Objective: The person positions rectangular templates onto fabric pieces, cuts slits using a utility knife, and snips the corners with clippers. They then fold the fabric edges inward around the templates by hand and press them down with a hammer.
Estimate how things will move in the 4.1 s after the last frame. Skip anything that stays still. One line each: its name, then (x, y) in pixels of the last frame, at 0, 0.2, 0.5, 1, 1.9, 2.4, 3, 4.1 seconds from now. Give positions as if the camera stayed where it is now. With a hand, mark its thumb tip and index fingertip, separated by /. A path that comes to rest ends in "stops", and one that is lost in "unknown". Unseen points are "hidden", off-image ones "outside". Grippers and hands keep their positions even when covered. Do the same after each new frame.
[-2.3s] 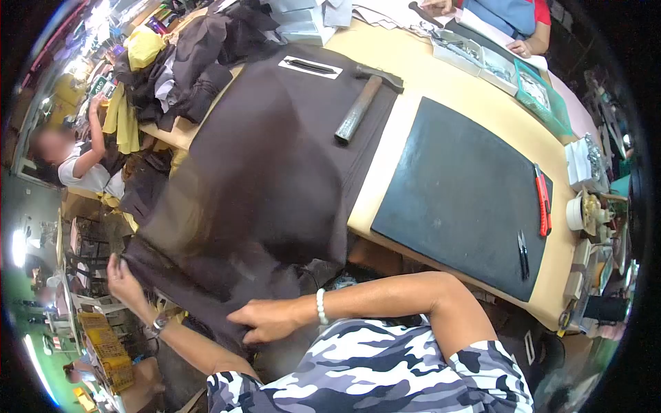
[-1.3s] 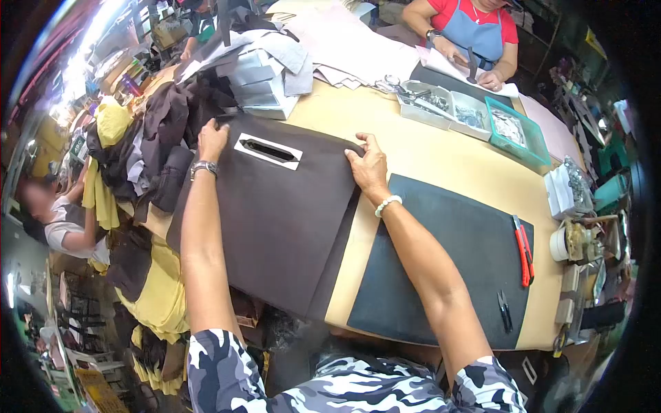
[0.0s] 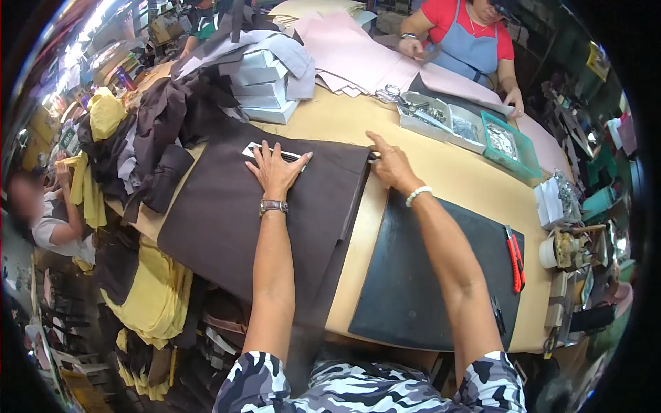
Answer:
dark brown fabric piece with white template: hidden hidden hidden (496, 411) (496, 411) outside outside (499, 311)
hammer: (372, 158) (380, 172) (331, 187) stops
left hand: (309, 157)/(276, 145) (310, 157)/(275, 145) (311, 158)/(276, 145) (307, 156)/(277, 144) (506, 288)/(527, 255) outside outside (550, 322)/(552, 305)
right hand: (381, 161)/(369, 133) (415, 149)/(409, 118) (364, 157)/(360, 124) (424, 211)/(447, 174) (489, 401)/(496, 402) outside unknown

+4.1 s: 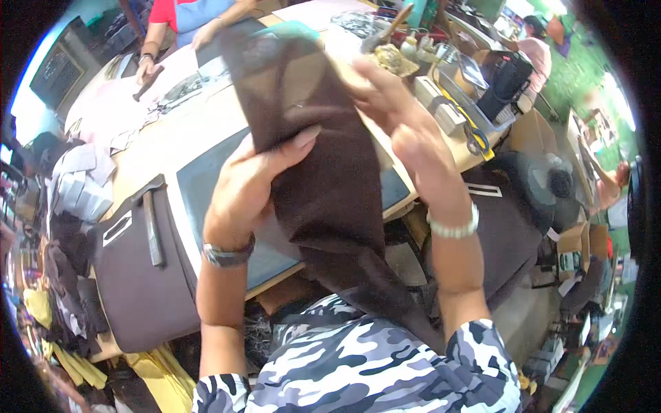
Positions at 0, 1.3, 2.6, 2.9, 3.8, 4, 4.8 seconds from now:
dark brown fabric piece with white template: (320, 176) (195, 255) (249, 235) stops
red utility knife: (330, 118) (330, 118) (330, 118) (322, 111) (268, 165) (267, 165) (250, 149)
black thread clippers: (355, 176) (355, 176) (348, 191) (355, 192) stops
left hand: (299, 139)/(304, 120) (119, 144)/(114, 137) (332, 241)/(314, 202) (260, 178)/(226, 143) (270, 182)/(228, 150) stops
right hand: (387, 131)/(354, 67) (262, 217)/(256, 175) (356, 185)/(362, 172) (331, 119)/(342, 106) (282, 175)/(260, 151) (281, 175)/(259, 152) (255, 146)/(246, 144)

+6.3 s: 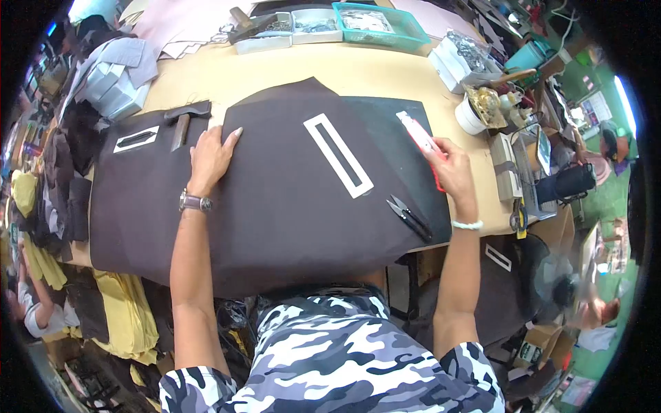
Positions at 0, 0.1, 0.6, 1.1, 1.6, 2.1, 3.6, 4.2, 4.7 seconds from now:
dark brown fabric piece with white template: (289, 191) (291, 193) (292, 204) (288, 232) (312, 240) (319, 247) (327, 248) stops
black thread clippers: (409, 218) (409, 218) (414, 196) (349, 198) (353, 203) (355, 214) (357, 215) (361, 227) (375, 177)
left hand: (238, 134)/(219, 128) (237, 131)/(222, 133) (270, 146)/(264, 150) (309, 174)/(308, 172) (318, 172)/(317, 163) (324, 190)/(325, 182) (335, 194)/(334, 187) (346, 195)/(350, 186) (349, 200)/(352, 192)
right hand: (425, 148)/(429, 140) (421, 148)/(433, 135) (412, 203)/(416, 192) (346, 199)/(342, 186) (356, 197)/(354, 189) (355, 195)/(354, 197) (356, 211)/(364, 212) (367, 213)/(358, 191) (357, 168)/(355, 167)

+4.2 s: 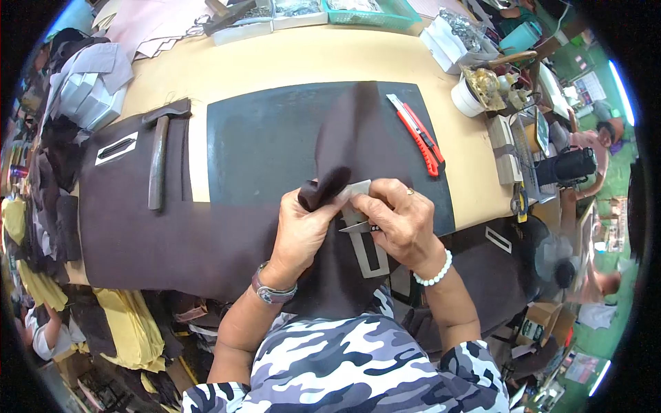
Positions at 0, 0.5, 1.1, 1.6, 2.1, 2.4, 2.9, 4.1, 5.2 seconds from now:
dark brown fabric piece with white template: (325, 243) (325, 248) (283, 261) (84, 192) (259, 204) (254, 203) (252, 204) (255, 214) (254, 210)
black thread clippers: (362, 227) (374, 172) (365, 254) (417, 201) (380, 233) (354, 218) (366, 214) (354, 226) (396, 210)
left hand: (344, 195)/(348, 184) (347, 200)/(350, 190) (286, 222)/(309, 128) unknown
right hand: (367, 213)/(358, 191) (354, 165)/(352, 162) (345, 252)/(347, 239) (426, 183)/(413, 171) (395, 212)/(380, 202) (361, 213)/(351, 208) (370, 199)/(367, 201) (364, 212)/(360, 214) (380, 203)/(383, 181)

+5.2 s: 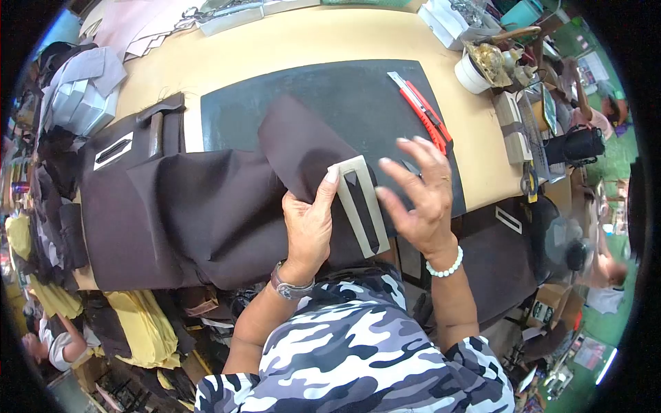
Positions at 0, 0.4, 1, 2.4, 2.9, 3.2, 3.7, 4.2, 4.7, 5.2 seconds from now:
dark brown fabric piece with white template: (253, 201) (253, 202) (250, 204) (263, 224) (268, 220) (268, 217) (263, 214) (256, 217) (251, 216) (222, 134)
black thread clippers: (413, 194) (428, 189) stops
left hand: (332, 172)/(336, 164) (340, 181)/(344, 171) (314, 165)/(318, 154) (332, 202)/(336, 195) (331, 202)/(336, 198) (308, 197)/(307, 188) (281, 188)/(278, 177) (270, 191)/(268, 161) (263, 202)/(264, 175) (326, 247)/(246, 194)
right hand: (386, 187)/(389, 163) (360, 181)/(361, 176) (353, 195)/(356, 167) (371, 223)/(371, 205) (365, 201)/(375, 167) (361, 204)/(376, 161) (340, 197)/(353, 149) (305, 183)/(312, 134) (274, 178)/(272, 110) outside

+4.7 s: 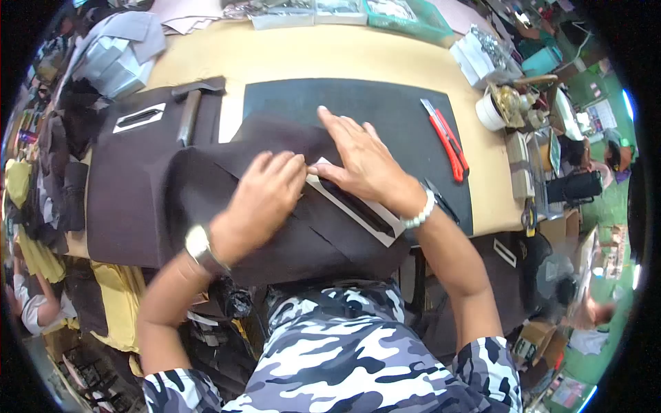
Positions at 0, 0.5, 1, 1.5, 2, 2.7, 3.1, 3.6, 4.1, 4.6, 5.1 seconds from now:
dark brown fabric piece with white template: (284, 206) (260, 125) (302, 105) (310, 152) (331, 155) (326, 138) (318, 143) (319, 147) (315, 148) (312, 154) (307, 158)
left hand: (297, 195)/(305, 169) (356, 245)/(292, 181) (232, 223)/(243, 202) (335, 196)/(351, 166) (323, 169)/(316, 158) (353, 111)/(355, 93) (359, 181)/(351, 178) (358, 189)/(355, 178) (343, 193)/(352, 185) (313, 202)/(312, 195) (295, 206)/(290, 198)
right hand: (313, 174)/(323, 111) (344, 1)/(350, 6) (453, 136)/(464, 140) (396, 182)/(395, 173) (405, 185)/(406, 161) (395, 182)/(402, 155) (386, 191)/(397, 157) (385, 190)/(379, 170) (382, 180)/(383, 162) (354, 183)/(360, 146) (331, 190)/(333, 151)

